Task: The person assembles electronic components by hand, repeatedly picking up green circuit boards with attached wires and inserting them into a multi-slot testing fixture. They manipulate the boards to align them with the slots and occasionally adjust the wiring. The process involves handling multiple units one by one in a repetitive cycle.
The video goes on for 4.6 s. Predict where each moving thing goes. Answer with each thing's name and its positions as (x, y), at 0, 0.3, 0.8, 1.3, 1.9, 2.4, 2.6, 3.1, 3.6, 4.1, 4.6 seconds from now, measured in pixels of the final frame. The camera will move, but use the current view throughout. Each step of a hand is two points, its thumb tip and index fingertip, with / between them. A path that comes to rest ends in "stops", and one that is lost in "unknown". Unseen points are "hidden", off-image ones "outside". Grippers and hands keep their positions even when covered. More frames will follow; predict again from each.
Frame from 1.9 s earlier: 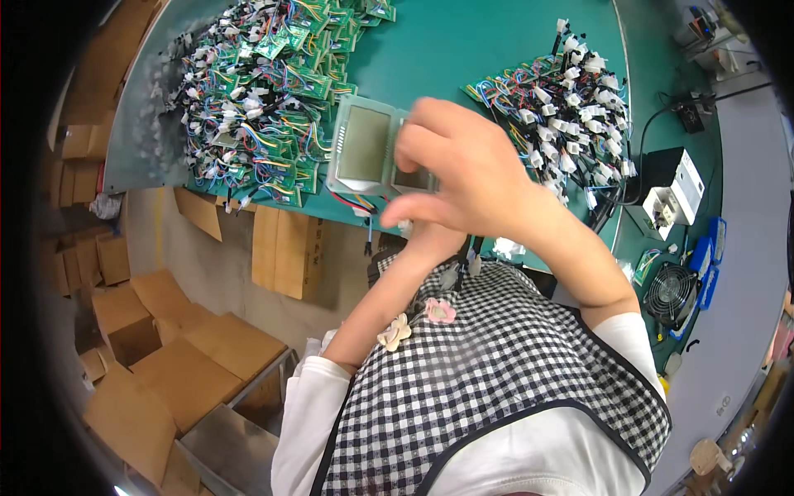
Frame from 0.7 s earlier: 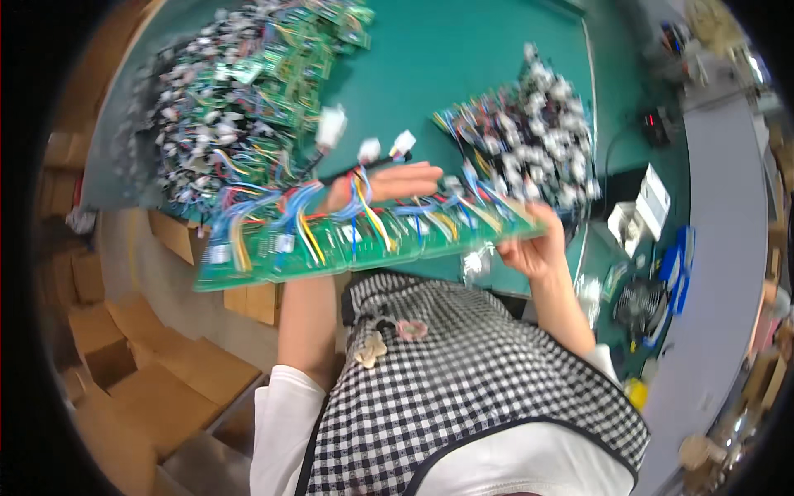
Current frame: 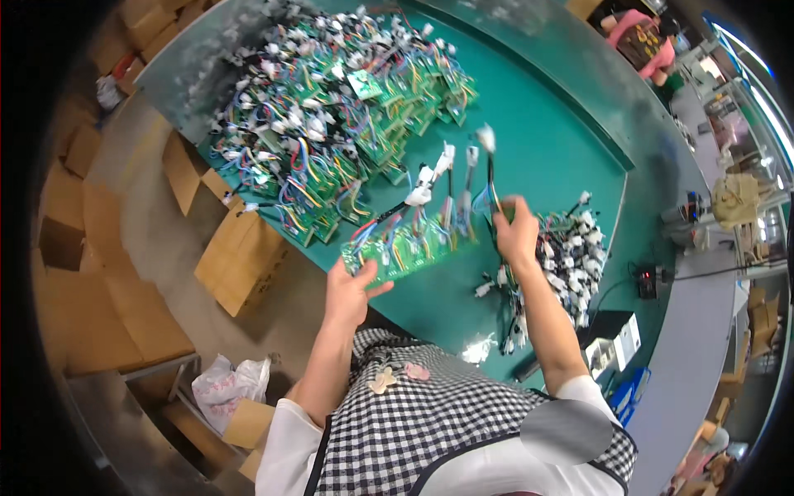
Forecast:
green circuit board strip with six LCD screens and wires: (416, 244) (420, 243) (420, 224) (414, 204) (420, 177) (366, 122) (357, 136) (343, 143) (334, 127) (350, 114) (350, 114)
green circuit board strip with six LCD screens and wires: (536, 225) (536, 225) (536, 225) (536, 225) (536, 225) (536, 225) (536, 225) (536, 225) (536, 225) (536, 225) (562, 216)
left hand: (370, 260)/(365, 240) (362, 259)/(363, 238) (370, 238)/(369, 222) (373, 217)/(368, 206) (398, 180)/(397, 174) (332, 125)/(342, 126) (324, 140)/(331, 142) (327, 150)/(326, 146) (328, 153)/(304, 136) (357, 142)/(352, 114) (387, 210)/(383, 193)
right hand: (499, 216)/(506, 204) (473, 219)/(478, 200) (460, 204)/(462, 185) (453, 192)/(449, 175) (438, 171)/(434, 149) (384, 112)/(371, 89) (376, 122)/(363, 99) (362, 143)/(358, 108) (344, 133)/(354, 97) (582, 198)/(589, 190) (513, 218)/(516, 218)

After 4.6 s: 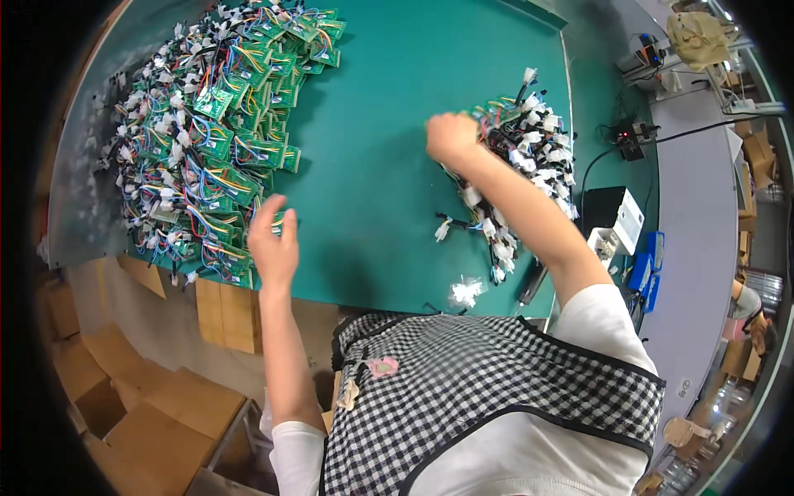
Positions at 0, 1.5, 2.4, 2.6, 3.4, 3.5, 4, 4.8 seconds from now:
green circuit board strip with six LCD screens and wires: (486, 117) (335, 254) (344, 270) (336, 264) (355, 263) (346, 264) (367, 257) (355, 269)
left hand: (290, 212)/(279, 196) (353, 276)/(364, 240) (337, 285)/(366, 263) (333, 280)/(356, 258) (372, 282)/(372, 262) (355, 280)/(359, 259) (381, 271)/(386, 249) (368, 286)/(373, 262)
right hand: (437, 135)/(440, 132) (463, 213)/(477, 185) (502, 205)/(506, 204) (461, 292)/(463, 290) (471, 226)/(476, 226) (495, 238)/(500, 234) (451, 291)/(473, 266) (454, 278)/(465, 267)

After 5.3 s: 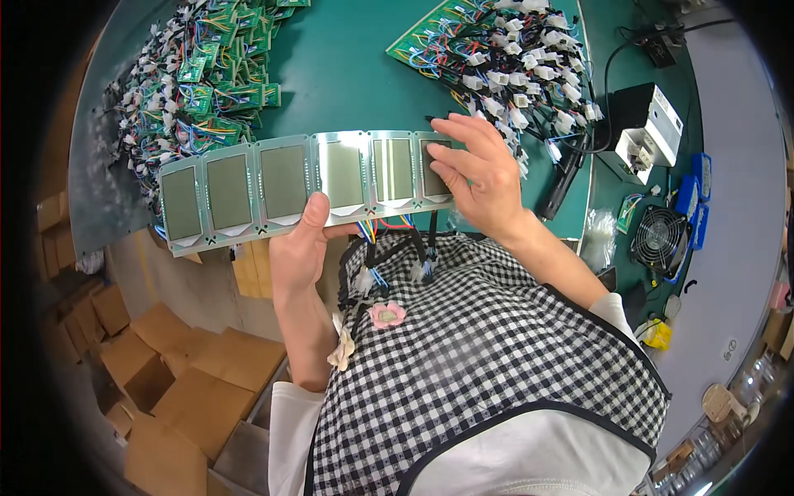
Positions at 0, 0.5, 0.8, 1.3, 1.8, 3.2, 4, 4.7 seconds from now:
green circuit board strip with six LCD screens and wires: (313, 179) (299, 174) (361, 171) (356, 179) (342, 171) (367, 175) (357, 170) (354, 165)
left hand: (311, 192)/(329, 171) (328, 196)/(326, 177) (394, 194)/(379, 166) (390, 201)/(373, 171) (370, 191)/(365, 177) (401, 191)/(367, 152) (391, 190)/(381, 170) (395, 185)/(387, 178)
right hand: (438, 168)/(437, 147) (476, 203)/(489, 195) (361, 171)/(337, 99) (351, 181)/(337, 147) (415, 206)/(414, 204) (315, 201)/(306, 171) (328, 183)/(320, 140) (332, 209)/(342, 175)

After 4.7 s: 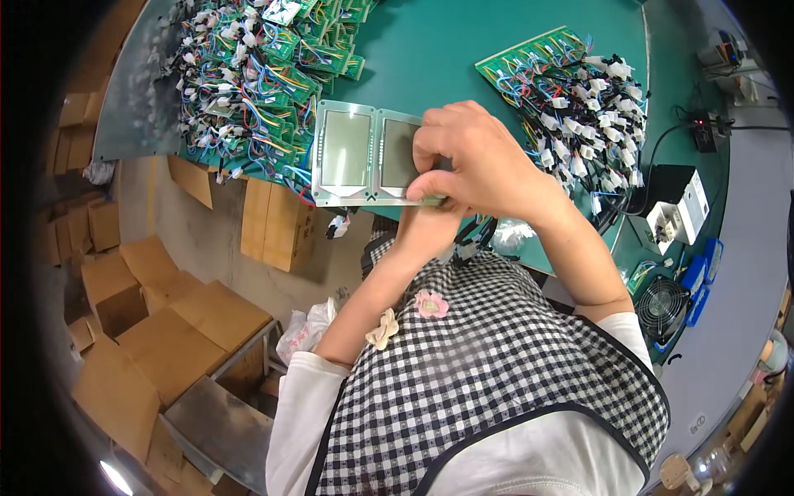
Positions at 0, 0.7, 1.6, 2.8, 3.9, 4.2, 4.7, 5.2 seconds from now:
green circuit board strip with six LCD screens and wires: (434, 161) (459, 183) (453, 186) (402, 151) (351, 128) (405, 112) (451, 91) (434, 123)
left hand: (467, 192)/(460, 183) (482, 210)/(484, 197) (480, 216)/(484, 205) (422, 161)/(424, 160) (392, 144)/(383, 144) (413, 165)/(405, 126) (306, 131)/(345, 106) (359, 161)/(352, 133)
right hand: (416, 195)/(438, 167) (447, 145)/(443, 135) (438, 146)/(437, 139) (510, 222)/(522, 214) (532, 177)/(536, 179) (587, 167)/(532, 168) (597, 136)/(580, 39) (513, 94)/(512, 73)

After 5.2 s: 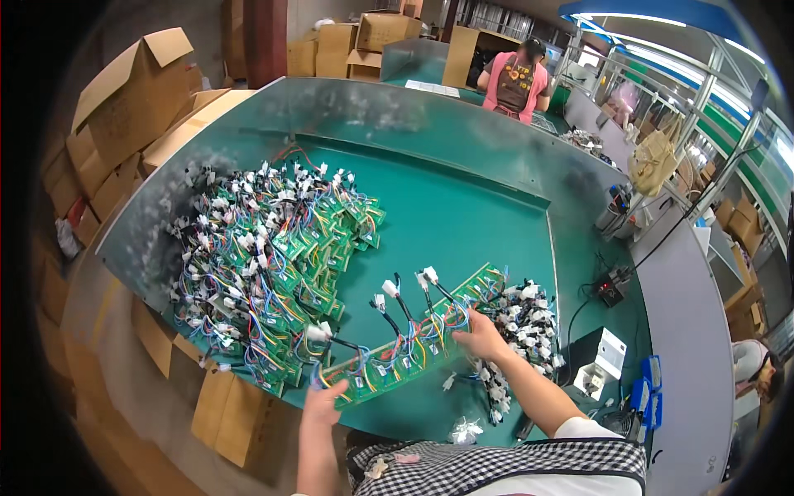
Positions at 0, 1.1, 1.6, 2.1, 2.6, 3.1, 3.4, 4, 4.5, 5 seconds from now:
green circuit board strip with six LCD screens and wires: (399, 360) (369, 368) (415, 360) (412, 371) (387, 355) (349, 331) (293, 222) (306, 193) (337, 202) (337, 202)
green circuit board strip with six LCD screens and wires: (478, 291) (478, 291) (478, 291) (478, 291) (478, 291) (478, 291) (478, 291) (478, 291) (478, 291) (454, 298)
left hand: (345, 385)/(337, 363) (340, 388)/(330, 377) (367, 367)/(356, 353) (368, 359)/(367, 354) (363, 359)/(364, 350) (347, 338)/(340, 328) (290, 223)/(296, 222) (308, 204)/(302, 198) (335, 216)/(333, 194) (370, 335)/(370, 330)
right hand: (452, 334)/(451, 318) (425, 336)/(422, 327) (427, 356)/(438, 344) (415, 361)/(424, 332) (388, 366)/(391, 344) (361, 346)/(369, 311) (315, 234)/(317, 201) (318, 201)/(328, 182) (492, 227)/(501, 221) (485, 270)/(492, 268)

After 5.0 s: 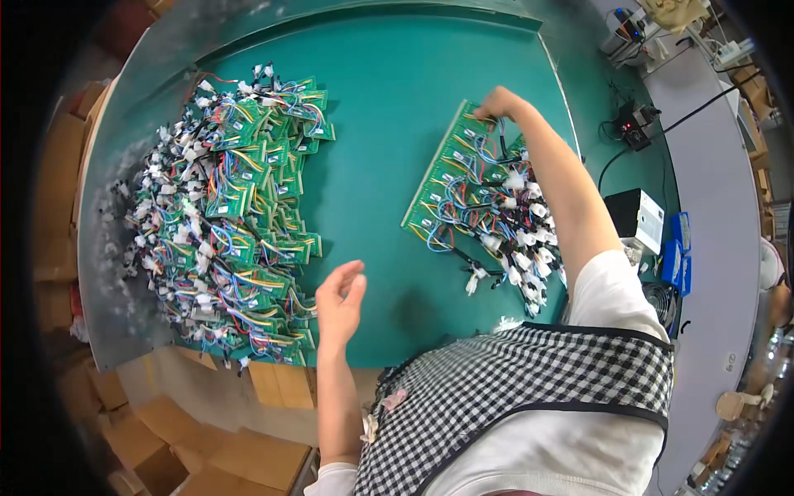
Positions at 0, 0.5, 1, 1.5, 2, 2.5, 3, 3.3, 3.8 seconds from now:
green circuit board strip with six LCD screens and wires: (449, 171) (469, 313) (433, 321) (436, 339) (442, 340) (436, 331) (428, 326) (434, 334) (429, 339)
left hand: (362, 277)/(359, 264) (344, 307)/(457, 234) (484, 341)/(485, 318) (487, 342)/(487, 318) (470, 347)/(465, 306) (470, 336)/(464, 302) (462, 341)/(452, 303) (456, 349)/(444, 312) (451, 357)/(438, 317)
right hand: (477, 117)/(486, 111) (555, 307)/(559, 312) (499, 303)/(499, 273) (507, 307)/(516, 280) (510, 298)/(523, 269) (512, 322)/(515, 316) (537, 312)/(549, 285) (520, 298)/(523, 286) (524, 295)/(531, 277)

